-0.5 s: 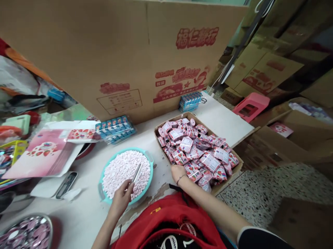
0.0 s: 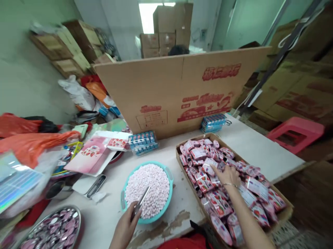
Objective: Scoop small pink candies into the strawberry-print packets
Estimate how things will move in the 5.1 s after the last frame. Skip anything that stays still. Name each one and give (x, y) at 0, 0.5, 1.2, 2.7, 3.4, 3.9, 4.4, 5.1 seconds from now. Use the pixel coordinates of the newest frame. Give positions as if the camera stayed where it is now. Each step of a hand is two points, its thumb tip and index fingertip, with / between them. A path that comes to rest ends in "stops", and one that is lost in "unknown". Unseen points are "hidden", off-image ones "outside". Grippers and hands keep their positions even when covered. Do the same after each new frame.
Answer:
narrow metal scoop: (142, 199) (161, 201) (158, 174) (142, 198) (146, 191) (150, 183) (138, 184) (143, 196)
strawberry-print packet: (210, 166) (211, 160) (169, 186) (165, 178) (165, 176) (160, 180) (162, 175) (156, 173)
left hand: (140, 209)/(139, 203) (162, 210)/(158, 205) (163, 177)/(163, 179) (143, 199)/(143, 198) (144, 196)/(143, 192) (144, 189)/(145, 187) (132, 191)/(131, 189) (144, 197)/(145, 193)
right hand: (214, 164)/(222, 168) (212, 160)/(220, 160) (164, 191)/(165, 178) (163, 182)/(165, 176) (166, 178)/(164, 174) (165, 183)/(159, 177) (162, 179)/(162, 172) (156, 176)/(158, 171)

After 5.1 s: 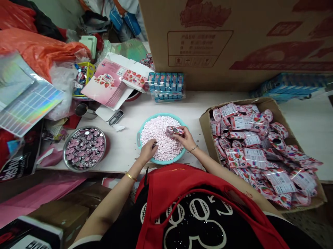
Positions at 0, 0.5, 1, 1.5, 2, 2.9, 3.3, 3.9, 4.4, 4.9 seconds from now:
narrow metal scoop: (155, 144) (162, 140) (168, 137) (172, 136) (147, 99) (145, 148) (156, 145) (162, 140) (169, 137) (150, 144)
strawberry-print packet: (174, 131) (182, 134) (173, 138) (170, 136) (144, 95) (143, 106) stops
strawberry-print packet: hidden hidden hidden hidden (243, 113) (201, 132) (176, 132) (185, 135) (175, 138) (178, 132)
left hand: (156, 145)/(157, 142) (158, 145)/(157, 141) (157, 139)/(159, 140) (165, 138)/(167, 129) (143, 100)/(141, 99) (141, 151)/(142, 150) (157, 145)/(158, 142) (158, 144)/(158, 140) (158, 138)/(162, 138) (146, 148)/(147, 146)
right hand: (174, 135)/(178, 129) (184, 138)/(183, 131) (178, 141)/(173, 134) (167, 138)/(166, 130) (238, 114)/(248, 103) (198, 135)/(202, 128) (175, 132)/(177, 129) (185, 138)/(183, 131) (179, 142)/(173, 134) (178, 136)/(178, 129)

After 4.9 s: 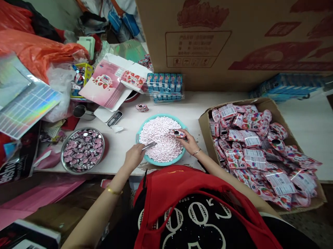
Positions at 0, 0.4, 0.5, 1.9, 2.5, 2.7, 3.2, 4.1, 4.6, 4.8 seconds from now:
narrow metal scoop: (149, 146) (155, 145) (154, 145) (162, 133) (142, 107) (141, 107) (143, 150) (158, 144) (167, 141) (167, 141)
strawberry-print packet: (177, 133) (175, 133) (179, 131) (166, 138) (141, 111) stops
strawberry-print packet: hidden hidden hidden hidden (227, 114) (225, 122) (222, 133) (190, 143) (174, 141) (173, 141)
left hand: (145, 149)/(146, 147) (157, 145)/(157, 142) (157, 146)/(157, 143) (158, 144)/(158, 128) (140, 109)/(138, 106) (142, 110)/(137, 108) (138, 154)/(138, 151) (156, 148)/(156, 145) (159, 144)/(159, 142) (157, 143)/(158, 144)
right hand: (177, 138)/(177, 131) (173, 137)/(175, 130) (176, 136)/(178, 128) (167, 141)/(165, 134) (219, 109)/(222, 108) (217, 122)/(226, 116) (228, 131)/(230, 122) (188, 146)/(189, 141) (178, 144)/(177, 138) (177, 145)/(175, 138)

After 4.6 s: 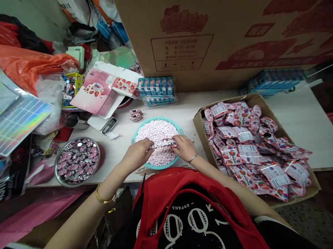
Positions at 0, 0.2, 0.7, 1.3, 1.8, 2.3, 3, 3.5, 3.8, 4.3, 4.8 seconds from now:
narrow metal scoop: (161, 144) (162, 144) (144, 150) (155, 144) (159, 143) (157, 138) (136, 116) (139, 126) (141, 156) (154, 149) (156, 143)
strawberry-print packet: (170, 143) (168, 144) (172, 135) (175, 135) (168, 142) (164, 142) (136, 119) stops
strawberry-print packet: (219, 109) (219, 109) (219, 109) (219, 109) (219, 109) (219, 109) (218, 108) (224, 109) (194, 159) (180, 164) (178, 139)
left hand: (153, 148)/(153, 146) (151, 147)/(153, 148) (140, 153)/(141, 151) (152, 150)/(151, 146) (150, 146)/(151, 145) (153, 147)/(154, 136) (134, 119)/(132, 116) (135, 131)/(135, 128) (137, 161)/(138, 158) (156, 149)/(157, 145) (150, 149)/(150, 144)
right hand: (174, 146)/(171, 140) (172, 147)/(170, 141) (168, 139)/(172, 135) (172, 138)/(175, 134) (170, 145)/(167, 139) (164, 145)/(163, 139) (213, 103)/(220, 99) (225, 104)/(228, 99) (195, 149)/(183, 147) (178, 171)/(172, 163) (178, 143)/(176, 136)

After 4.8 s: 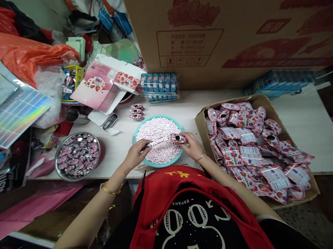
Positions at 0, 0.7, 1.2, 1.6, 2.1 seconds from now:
narrow metal scoop: (158, 142) (163, 141) (153, 147) (156, 143) (159, 142)
strawberry-print packet: (179, 138) (172, 142) (168, 135) (174, 132) (169, 141)
right hand: (180, 142)/(179, 135) (174, 145)/(171, 138) (165, 139)/(168, 133) (172, 137)/(174, 130) (174, 144)/(169, 137)

